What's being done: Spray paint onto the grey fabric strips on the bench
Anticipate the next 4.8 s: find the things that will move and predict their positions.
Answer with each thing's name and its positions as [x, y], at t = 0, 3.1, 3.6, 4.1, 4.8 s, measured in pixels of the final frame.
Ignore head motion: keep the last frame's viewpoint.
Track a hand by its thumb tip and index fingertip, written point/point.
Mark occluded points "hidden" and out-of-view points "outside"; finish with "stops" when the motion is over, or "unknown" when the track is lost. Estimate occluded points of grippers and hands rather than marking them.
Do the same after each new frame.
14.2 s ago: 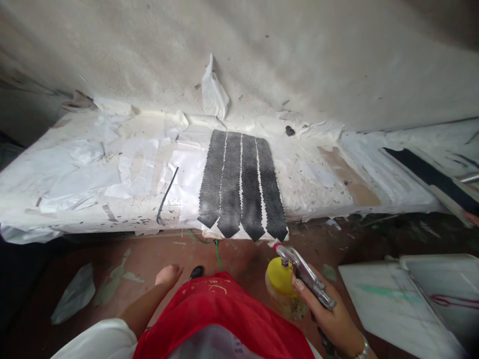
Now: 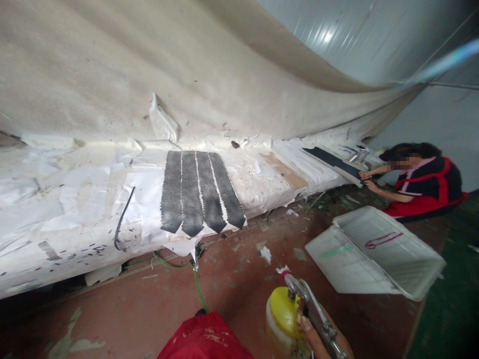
spray gun with yellow-lidded cup: hidden hidden [274, 289] [270, 277] [291, 277]

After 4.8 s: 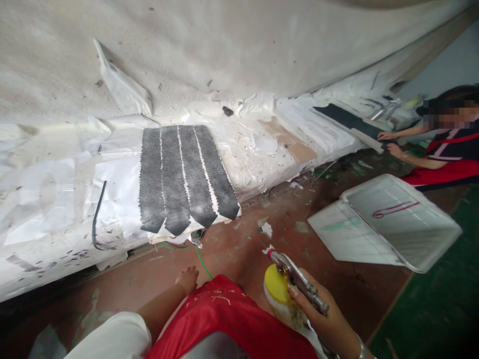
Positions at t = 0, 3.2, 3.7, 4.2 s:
spray gun with yellow-lidded cup: [287, 282] [281, 187] [272, 154] [268, 158]
right hand: [291, 291]/[283, 270] [284, 186]/[277, 182] [273, 151]/[268, 152] [269, 155]/[263, 158]

